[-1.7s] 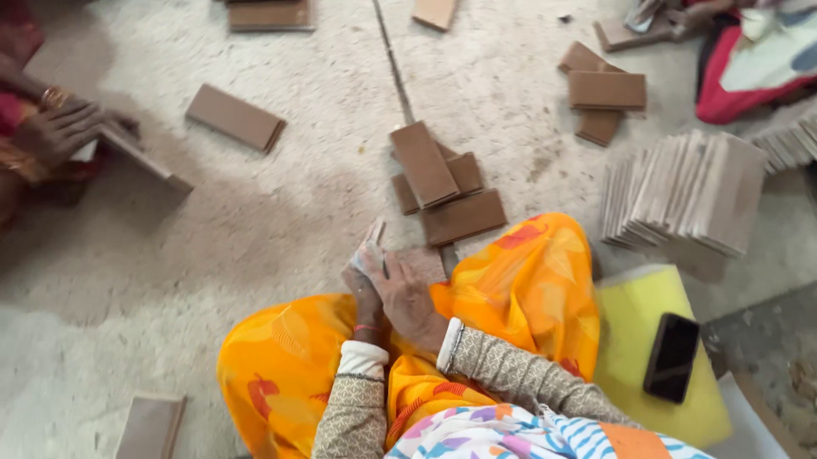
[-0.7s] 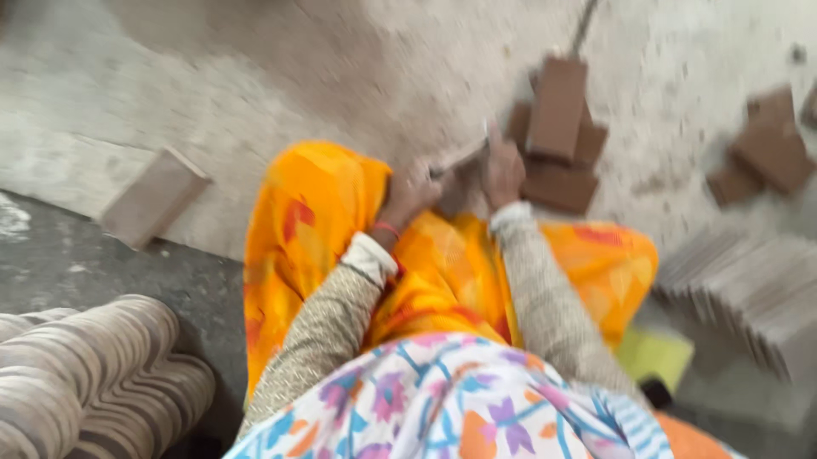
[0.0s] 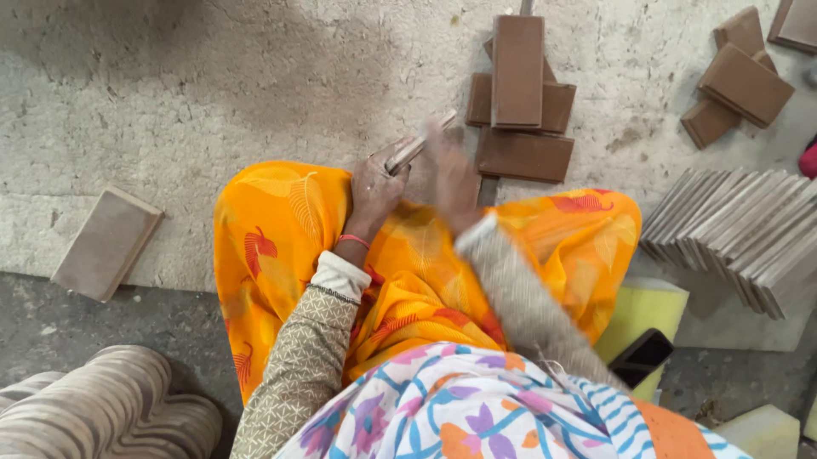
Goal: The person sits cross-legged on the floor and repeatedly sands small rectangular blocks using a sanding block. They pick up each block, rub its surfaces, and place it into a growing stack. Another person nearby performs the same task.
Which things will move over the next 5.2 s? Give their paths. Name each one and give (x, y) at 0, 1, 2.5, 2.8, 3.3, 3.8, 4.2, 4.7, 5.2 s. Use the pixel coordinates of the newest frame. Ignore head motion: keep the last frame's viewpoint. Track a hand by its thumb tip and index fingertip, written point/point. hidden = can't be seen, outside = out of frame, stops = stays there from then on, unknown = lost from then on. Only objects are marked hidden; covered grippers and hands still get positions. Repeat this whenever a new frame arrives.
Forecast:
brown rectangular wooden block: (416, 145) (357, 25) (408, 145) (406, 140) (416, 138) (426, 141) (413, 144) (418, 145) (420, 145)
folded grey-white sandpaper pad: (438, 128) outside (436, 136) (391, 129) (372, 127) (359, 129) (438, 127) (458, 135) (467, 141)
left hand: (408, 159)/(408, 138) (375, 124)/(326, 79) (403, 152)/(400, 148) (407, 135)/(398, 116) (415, 142)/(418, 128) (398, 146)/(402, 141) (401, 149)/(398, 147) (401, 151)/(394, 135) (404, 154)/(399, 152)
right hand: (442, 152)/(436, 118) (786, 112)/outside (448, 146)/(438, 133) (417, 136)/(400, 126) (397, 135)/(383, 126) (376, 158)/(373, 132) (436, 130)/(431, 120) (463, 138)/(459, 126) (464, 142)/(464, 133)

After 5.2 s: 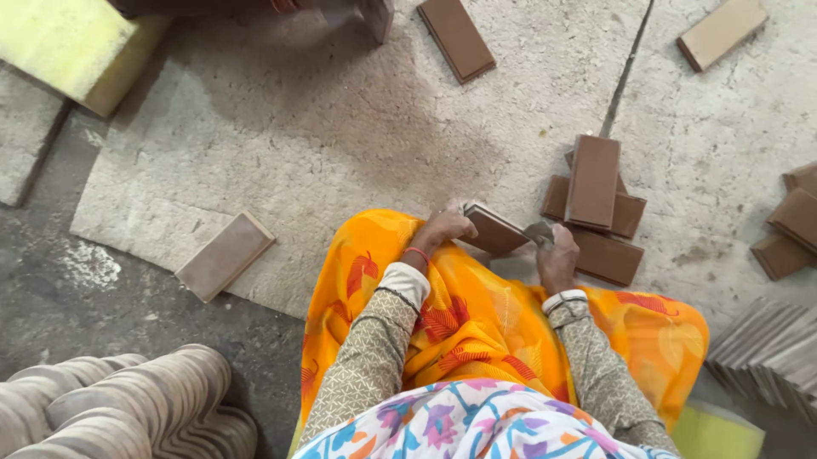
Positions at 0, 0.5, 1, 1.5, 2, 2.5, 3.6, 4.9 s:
brown rectangular wooden block: (494, 229) (486, 235) (483, 235) (476, 232) (477, 225) (477, 223) (517, 226) (507, 237)
folded grey-white sandpaper pad: (540, 233) (521, 227) (515, 227) (496, 221) (480, 212) (469, 207) (565, 237) (545, 237)
left hand: (478, 235)/(473, 232) (468, 240)/(467, 240) (464, 239)/(458, 232) (463, 236)/(459, 232) (479, 234)/(475, 234) (473, 216)/(479, 212) (526, 231)/(518, 218) (510, 241)/(514, 233)
right hand: (537, 234)/(538, 226) (531, 237)/(534, 224) (522, 236)/(521, 226) (512, 225)/(508, 222) (485, 223)/(497, 214) (487, 212)/(483, 207) (566, 241)/(565, 236) (543, 238)/(533, 231)

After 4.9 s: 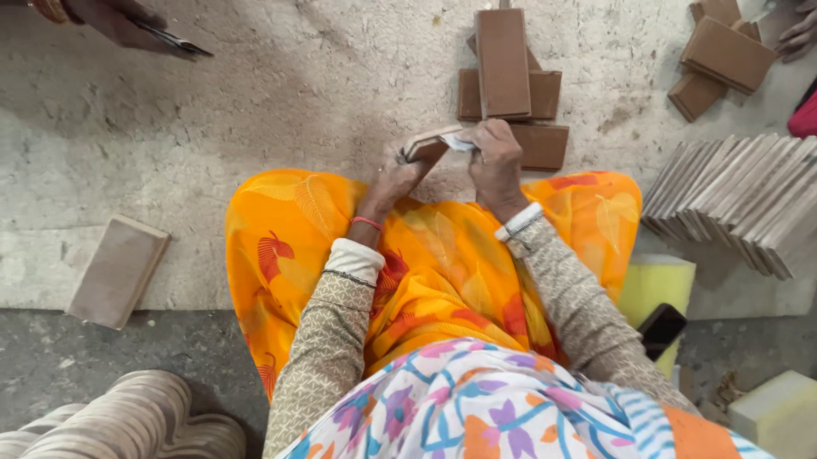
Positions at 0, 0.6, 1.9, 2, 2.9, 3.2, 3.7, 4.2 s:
brown rectangular wooden block: (428, 150) (439, 183) (416, 161) (403, 152) (422, 151) (409, 162) (412, 154) (403, 159)
folded grey-white sandpaper pad: (460, 140) (403, 153) (415, 139) (378, 146) (429, 129) (393, 146) (391, 144) (387, 142)
left hand: (431, 154)/(434, 145) (396, 163)/(399, 155) (414, 144)/(421, 133) (419, 164)/(412, 148) (420, 145)/(419, 142) (415, 145)/(416, 144) (418, 159)/(422, 149) (426, 159)/(424, 145)
right hand: (458, 143)/(446, 138) (404, 172)/(406, 162) (431, 141)/(424, 132) (397, 146)/(390, 135) (443, 128)/(438, 127) (418, 141)/(412, 137) (410, 143)/(406, 137) (404, 146)/(400, 136)

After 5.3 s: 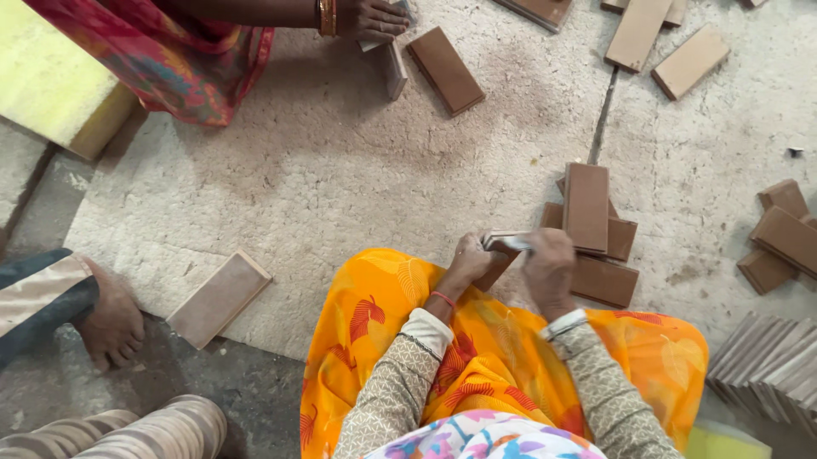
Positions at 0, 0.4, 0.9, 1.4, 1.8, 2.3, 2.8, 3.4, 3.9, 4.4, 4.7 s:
brown rectangular wooden block: (499, 256) (487, 261) (489, 260) (481, 263) (528, 248) (472, 248) (491, 248) (490, 248) (480, 247) (483, 245) (486, 252)
folded grey-white sandpaper pad: (514, 242) (480, 245) (483, 245) (477, 249) (568, 250) (457, 253) (473, 252) (465, 250) (507, 248) (521, 254) (446, 235)
left hand: (501, 255)/(504, 245) (502, 255)/(505, 243) (508, 255)/(507, 247) (503, 264)/(502, 250) (524, 261)/(534, 238) (439, 254)/(451, 240) (470, 255)/(473, 240) (458, 255)/(470, 236) (462, 247)/(462, 227) (463, 243)/(459, 228) (448, 235)/(453, 227)
right hand: (532, 245)/(521, 238) (502, 250)/(491, 240) (503, 249)/(496, 243) (498, 253)/(486, 244) (557, 252)/(558, 247) (467, 254)/(467, 245) (479, 263)/(482, 253) (480, 258)/(477, 251) (505, 253)/(503, 243) (509, 259)/(518, 248) (458, 253)/(454, 241)

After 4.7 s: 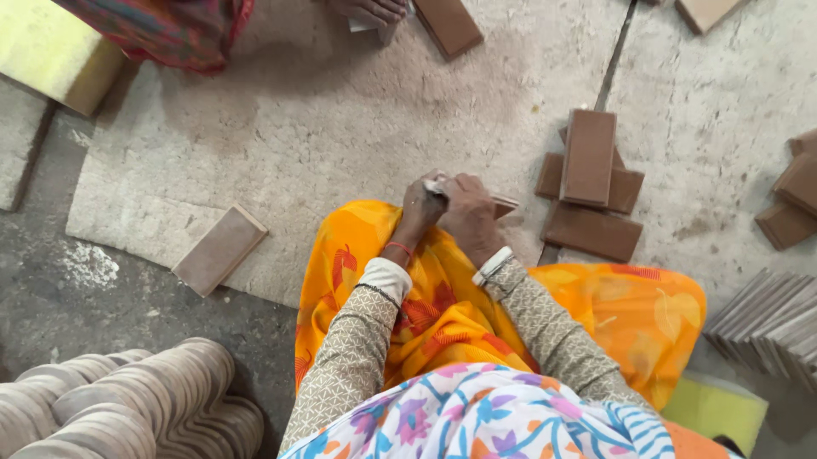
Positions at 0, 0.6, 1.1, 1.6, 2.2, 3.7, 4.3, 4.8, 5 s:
brown rectangular wooden block: (483, 204) (482, 205) (481, 203) (483, 197) (477, 196) (470, 201) (454, 207) (516, 218) (504, 226)
folded grey-white sandpaper pad: (438, 186) (429, 191) (433, 186) (448, 183) (457, 182) (507, 197) (803, 219) (597, 235) (539, 228)
left hand: (444, 187)/(449, 179) (444, 191)/(444, 182) (452, 189)/(449, 186) (455, 185)/(462, 173) (462, 187)/(455, 174) (452, 195)/(445, 182) (421, 197)/(428, 190) (511, 224)/(511, 211) (509, 227)/(507, 214)
right hand: (450, 204)/(446, 192) (439, 204)/(441, 197) (443, 195)/(448, 176) (459, 182)/(458, 175) (470, 185)/(473, 180) (512, 207)/(513, 201) outside (587, 237)/(595, 232) (548, 233)/(544, 223)

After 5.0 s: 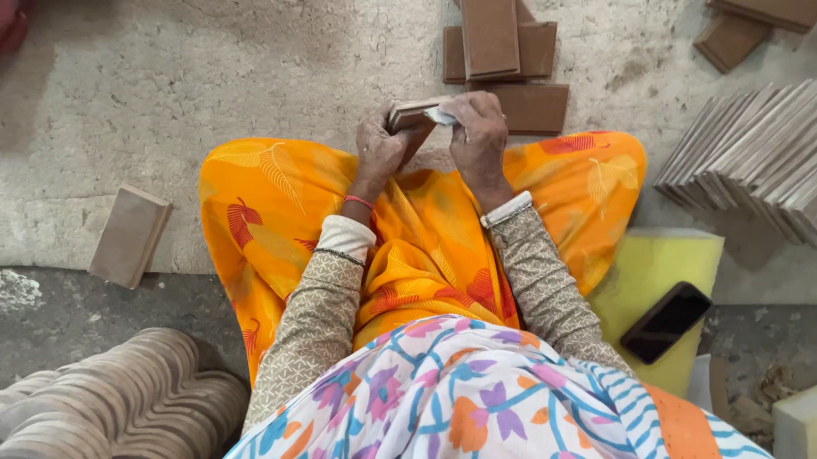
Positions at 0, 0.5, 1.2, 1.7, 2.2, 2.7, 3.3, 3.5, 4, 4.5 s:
brown rectangular wooden block: (415, 125) (404, 120) (415, 121) (410, 120) (403, 137) (400, 136) (409, 131) (421, 117) (416, 120) (385, 122)
folded grey-white sandpaper pad: (443, 115) (410, 119) (427, 112) (409, 114) (386, 116) (378, 114) (385, 110) (442, 92) (471, 107) (484, 126)
left hand: (420, 125)/(415, 111) (391, 112)/(403, 117) (423, 127)/(413, 128) (414, 129)/(413, 126) (412, 144)/(408, 129) (410, 130)/(409, 138) (410, 125)/(410, 139) (419, 120)/(413, 105) (416, 121)/(411, 106) (328, 88)/(354, 74)
right hand: (456, 118)/(445, 107) (413, 126)/(401, 116) (431, 116)/(420, 107) (405, 127)/(407, 118) (398, 118)/(394, 119) (393, 115)/(388, 109) (402, 105)/(396, 104) (445, 85)/(437, 81) (470, 105)/(469, 109) (485, 103)/(481, 97)

